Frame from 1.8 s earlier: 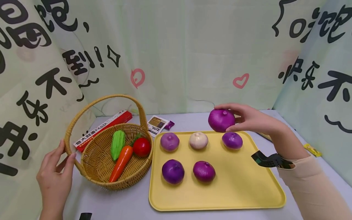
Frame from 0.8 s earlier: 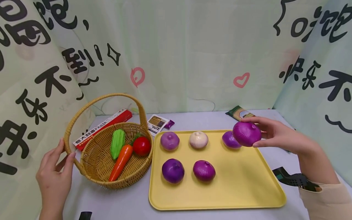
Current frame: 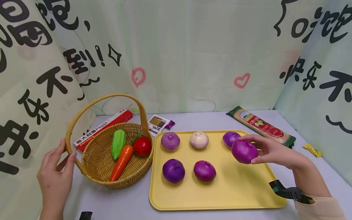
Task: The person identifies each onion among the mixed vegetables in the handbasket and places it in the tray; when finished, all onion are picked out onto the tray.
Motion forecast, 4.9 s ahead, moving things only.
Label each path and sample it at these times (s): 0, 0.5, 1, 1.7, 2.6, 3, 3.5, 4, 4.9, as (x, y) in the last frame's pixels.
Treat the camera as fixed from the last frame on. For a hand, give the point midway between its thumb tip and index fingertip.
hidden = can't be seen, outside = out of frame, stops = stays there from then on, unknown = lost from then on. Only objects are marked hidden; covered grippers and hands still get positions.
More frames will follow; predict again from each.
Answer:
large magenta-purple onion: (245, 151) (244, 163) (243, 166) (216, 187) (216, 187) (216, 187) (216, 187) (216, 187) (211, 188)
right hand: (248, 149) (245, 160) (245, 163) (246, 167) (226, 168) (223, 171) (224, 173) (221, 177) (226, 181)

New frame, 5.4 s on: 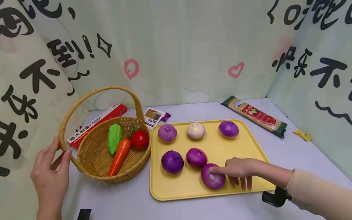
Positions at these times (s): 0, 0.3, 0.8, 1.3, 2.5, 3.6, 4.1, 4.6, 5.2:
large magenta-purple onion: (213, 177) (214, 176) (217, 177) (215, 175) (224, 180) (232, 166) (233, 150) (237, 156) (239, 155)
right hand: (224, 175) (223, 176) (225, 172) (220, 171) (222, 171) (234, 167) (235, 150) (238, 154) (239, 154)

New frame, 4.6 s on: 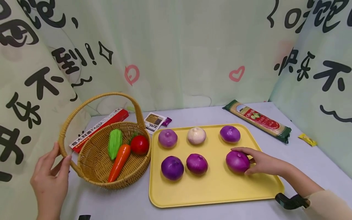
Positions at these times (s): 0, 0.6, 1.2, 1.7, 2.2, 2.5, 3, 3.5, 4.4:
left hand: (70, 146) (71, 146) (71, 146) (70, 146) (71, 146) (66, 136) (145, 108) (182, 139) (180, 147)
right hand: (240, 159) (241, 159) (242, 156) (244, 155) (251, 149) (263, 132) (247, 110) (212, 139) unknown

